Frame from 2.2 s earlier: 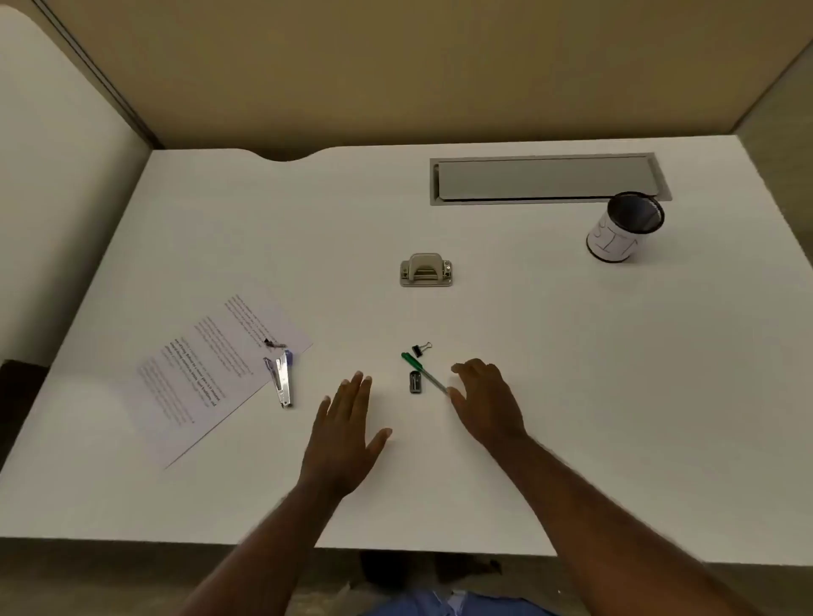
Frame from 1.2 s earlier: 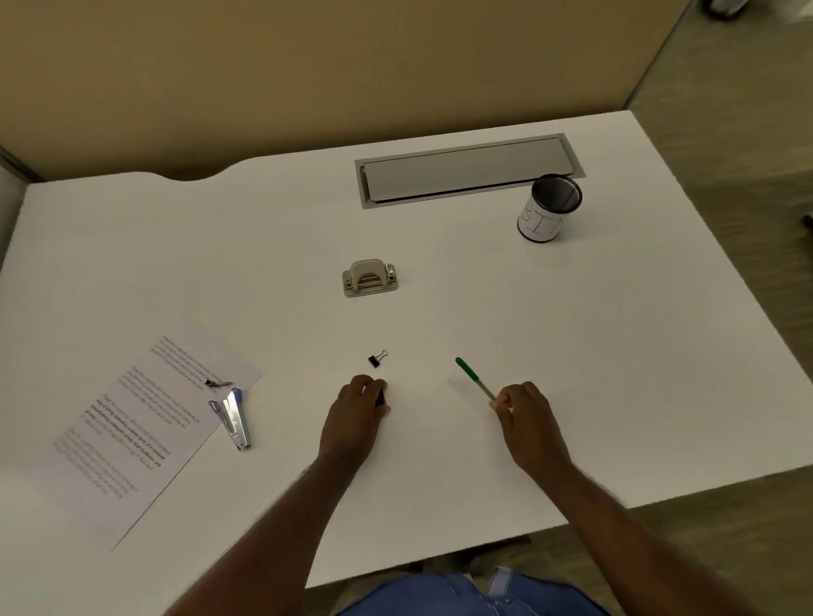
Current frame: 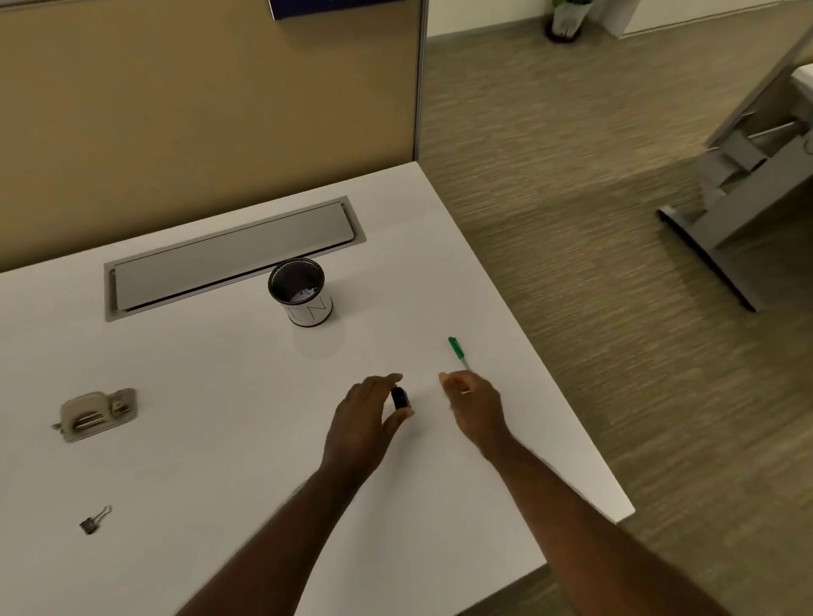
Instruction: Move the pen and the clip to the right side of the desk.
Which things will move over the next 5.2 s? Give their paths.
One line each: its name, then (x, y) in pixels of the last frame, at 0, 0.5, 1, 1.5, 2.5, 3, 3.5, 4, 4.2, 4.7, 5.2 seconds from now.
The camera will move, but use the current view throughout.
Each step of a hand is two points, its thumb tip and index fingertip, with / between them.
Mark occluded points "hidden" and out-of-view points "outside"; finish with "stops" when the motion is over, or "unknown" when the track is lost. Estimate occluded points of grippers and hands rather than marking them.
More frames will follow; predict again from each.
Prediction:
black pencil sharpener: (399, 398) (437, 376) (478, 364) stops
black binder clip: (93, 522) (93, 522) (93, 522) (93, 522) (71, 517) outside hidden hidden hidden hidden (488, 381)
black binder clip: outside outside outside outside outside outside (60, 538) (269, 459) (417, 414) (492, 379) (499, 390)
silver and blue stapler: outside outside outside outside outside outside outside outside (147, 561) (315, 488) (373, 456)
left hand: (409, 409)/(399, 376) (421, 409)/(401, 363) (306, 475)/(294, 435) outside/(66, 589) outside outside outside outside (157, 573)/(160, 589) (321, 496)/(324, 513) (380, 464)/(376, 480)
right hand: (441, 376)/(443, 384) (442, 377)/(440, 378) (474, 362)/(488, 366) (236, 506)/(238, 483) (60, 528)/(59, 514) outside outside (262, 468)/(268, 479) (414, 419)/(424, 430) (490, 378)/(509, 383) (494, 370)/(497, 374)

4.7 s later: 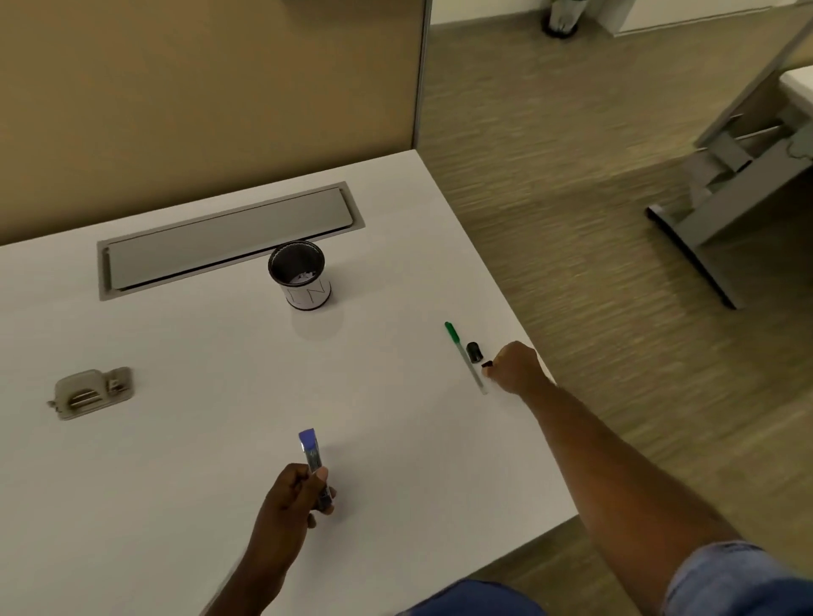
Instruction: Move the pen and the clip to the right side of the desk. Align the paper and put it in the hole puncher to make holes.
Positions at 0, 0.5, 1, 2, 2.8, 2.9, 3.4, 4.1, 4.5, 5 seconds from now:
silver and blue stapler: (315, 465) (376, 433) (444, 399) hidden hidden hidden hidden hidden hidden hidden
left hand: (322, 472)/(324, 489) (380, 442)/(376, 458) (438, 421)/(440, 426) (308, 475)/(313, 465) outside outside outside outside outside outside
right hand: (486, 363)/(503, 369) (491, 354)/(493, 358) (431, 387)/(440, 382) (404, 387)/(416, 370) outside outside outside outside outside outside

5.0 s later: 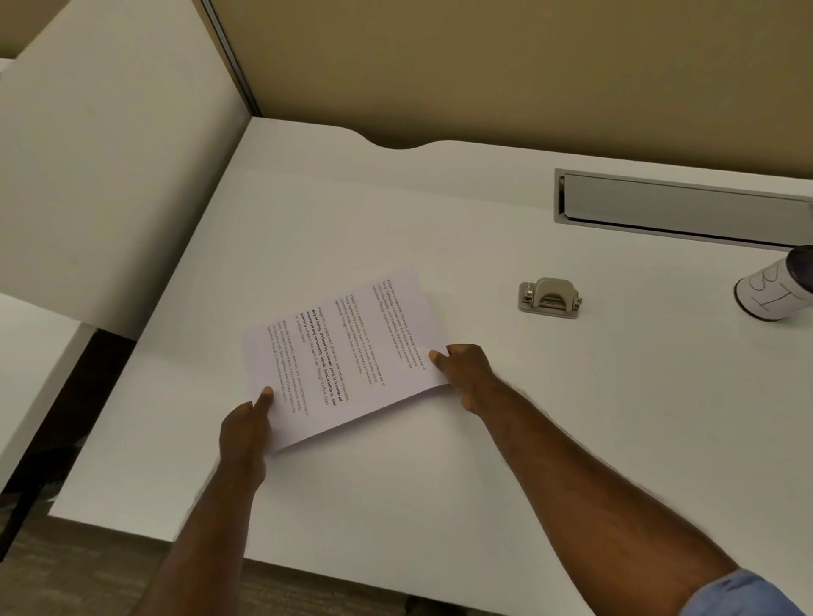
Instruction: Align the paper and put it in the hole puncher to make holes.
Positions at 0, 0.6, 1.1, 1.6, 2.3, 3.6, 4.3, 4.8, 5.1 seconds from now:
printed paper: (346, 356) (489, 388) (562, 394) (560, 379) (552, 374) (551, 362) (547, 356) (539, 354) (539, 354)
left hand: (268, 391)/(270, 419) (399, 386)/(402, 405) (467, 386)/(470, 400) (467, 373)/(474, 383) (462, 369)/(469, 380) (463, 354)/(468, 366) (464, 349)/(466, 366) (471, 344)/(441, 337) (492, 390)/(467, 322)
right hand: (434, 354)/(434, 359) (588, 425)/(575, 436) (661, 390)/(646, 413) (652, 370)/(650, 389) (646, 365)/(634, 383) (645, 354)/(633, 366) (642, 345)/(629, 357) (657, 330)/(662, 342) (568, 258)/(575, 255)

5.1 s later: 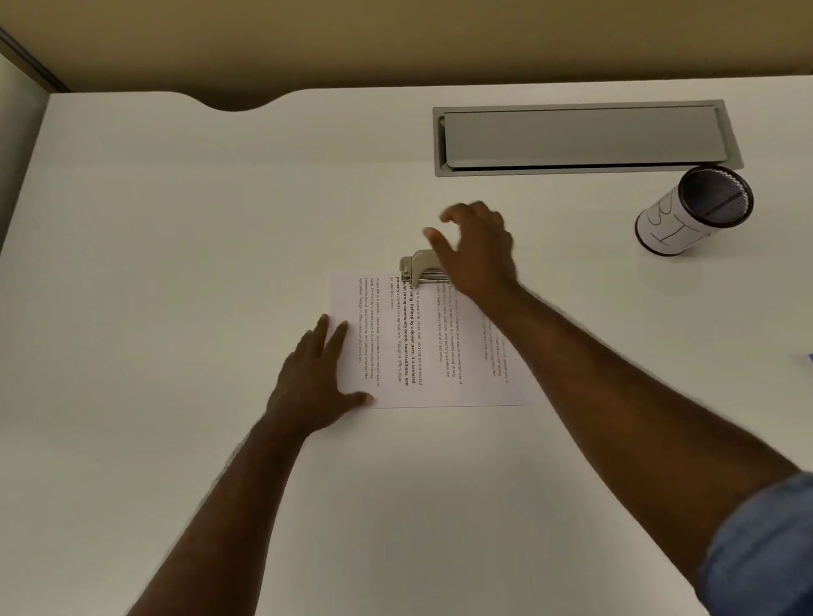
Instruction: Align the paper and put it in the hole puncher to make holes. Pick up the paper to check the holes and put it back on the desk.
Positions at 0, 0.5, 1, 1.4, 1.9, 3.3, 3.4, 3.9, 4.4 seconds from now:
printed paper: (428, 338) (428, 338) (428, 338) (428, 338) (431, 341) (441, 368) (441, 379) (445, 404) (455, 413)
left hand: (372, 394)/(338, 319) (368, 394)/(339, 319) (367, 396)/(339, 320) (366, 397)/(338, 320) (366, 397)/(339, 321) (329, 372)/(328, 375) (328, 385)/(333, 393) (330, 429)/(336, 429) (347, 477)/(355, 466)
right hand: (430, 229)/(443, 221) (376, 226)/(406, 204) (372, 224)/(401, 196) (392, 193)/(404, 187) (473, 294)/(484, 269) (535, 373)/(526, 375) (536, 381)/(526, 383) (566, 390)/(563, 402) (572, 452)/(546, 421)

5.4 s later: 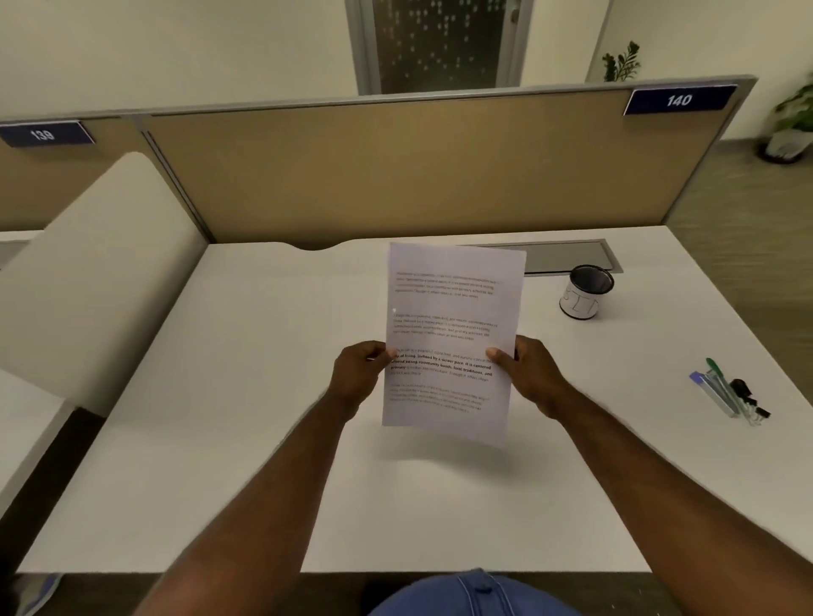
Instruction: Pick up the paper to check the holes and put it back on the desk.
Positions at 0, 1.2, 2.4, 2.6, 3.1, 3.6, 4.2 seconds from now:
printed paper: (451, 343) (437, 347) (436, 336) (444, 330) (428, 360) (286, 386) (231, 401)
left hand: (394, 350)/(397, 355) (378, 370)/(379, 362) (379, 353)/(381, 347) (386, 344)/(391, 340) (371, 358)/(377, 364) (239, 388)/(243, 396) (188, 404)/(187, 405)
right hand: (489, 349)/(485, 342) (497, 365)/(505, 358) (491, 326)/(488, 337) (498, 308)/(498, 328) (469, 327)/(483, 342) (334, 354)/(338, 368) (271, 373)/(284, 386)

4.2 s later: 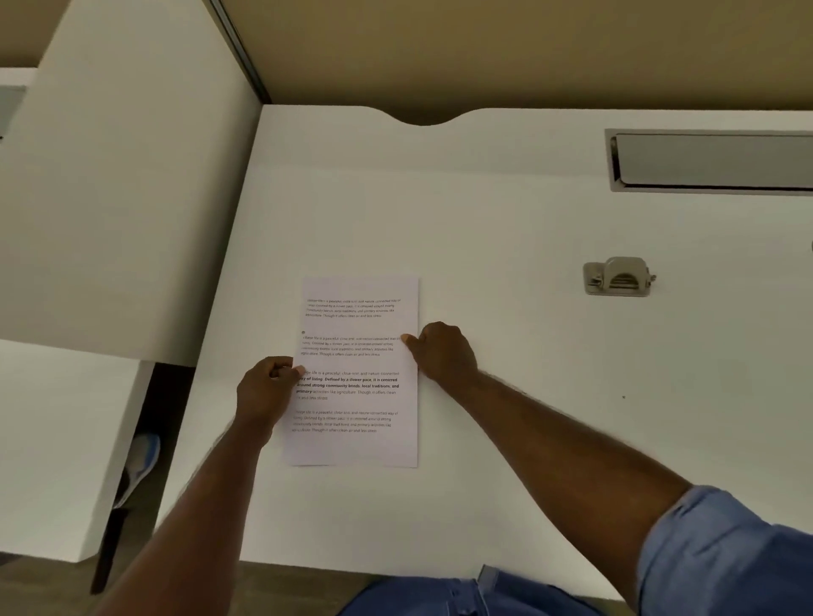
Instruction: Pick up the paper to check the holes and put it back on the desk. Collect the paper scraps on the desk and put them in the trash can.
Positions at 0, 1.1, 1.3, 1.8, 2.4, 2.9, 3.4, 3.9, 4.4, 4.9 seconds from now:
tiny paper scraps: hidden (637, 412) (631, 408) (633, 429) (649, 439) (671, 449) (671, 449) (689, 451) (710, 452) (730, 454)
left hand: (301, 369)/(297, 368) (646, 466)/(579, 399) (660, 465)/(589, 392) (659, 483)/(598, 401) (643, 489)/(584, 418) (651, 447)/(606, 390) (651, 469)/(601, 400) (617, 496)/(563, 422) (590, 496)/(553, 420) (581, 465)/(569, 425)
right hand: (406, 334)/(424, 353) (670, 415)/(665, 375) (639, 422)/(632, 374) (684, 423)/(665, 383) (653, 444)/(645, 400) (686, 442)/(683, 421) (675, 453)/(660, 428) (682, 495)/(666, 490) (672, 494)/(660, 483) (709, 447)/(718, 443)

